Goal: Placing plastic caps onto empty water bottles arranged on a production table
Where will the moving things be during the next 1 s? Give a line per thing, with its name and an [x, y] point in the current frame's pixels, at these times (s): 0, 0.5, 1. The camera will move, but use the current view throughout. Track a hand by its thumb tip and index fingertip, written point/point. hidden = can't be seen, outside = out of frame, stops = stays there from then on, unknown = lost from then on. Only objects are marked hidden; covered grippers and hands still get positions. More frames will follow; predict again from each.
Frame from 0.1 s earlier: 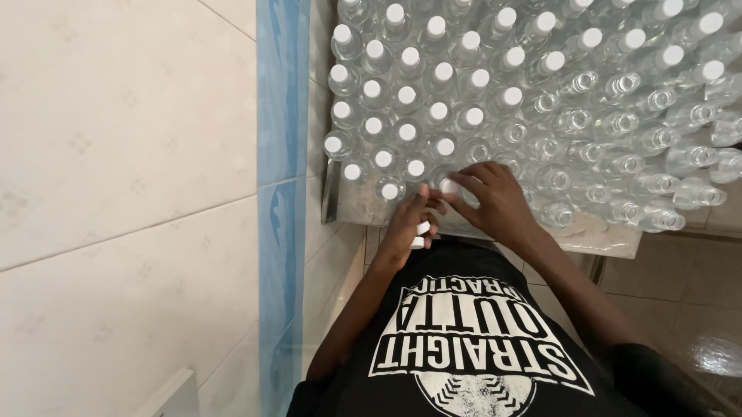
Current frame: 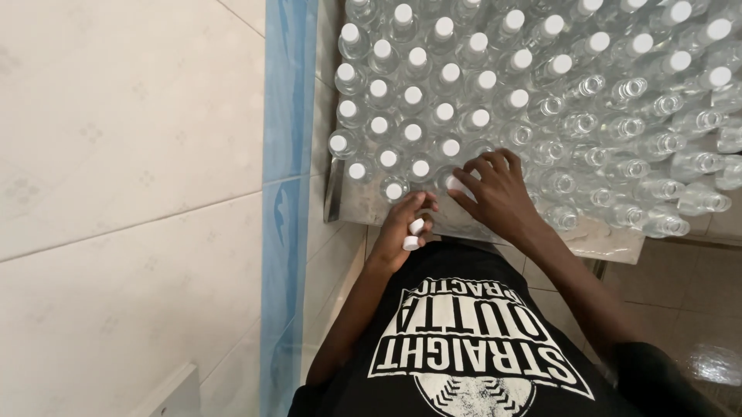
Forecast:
white plastic bottle cap: [416, 226] [415, 210] [456, 212]
white plastic bottle cap: [410, 242] [407, 222] [435, 232]
left hand: [419, 194]/[433, 197] [413, 199]/[430, 193] [447, 202]/[457, 182]
right hand: [450, 191]/[452, 173] [441, 186]/[447, 178] [458, 222]/[450, 196]

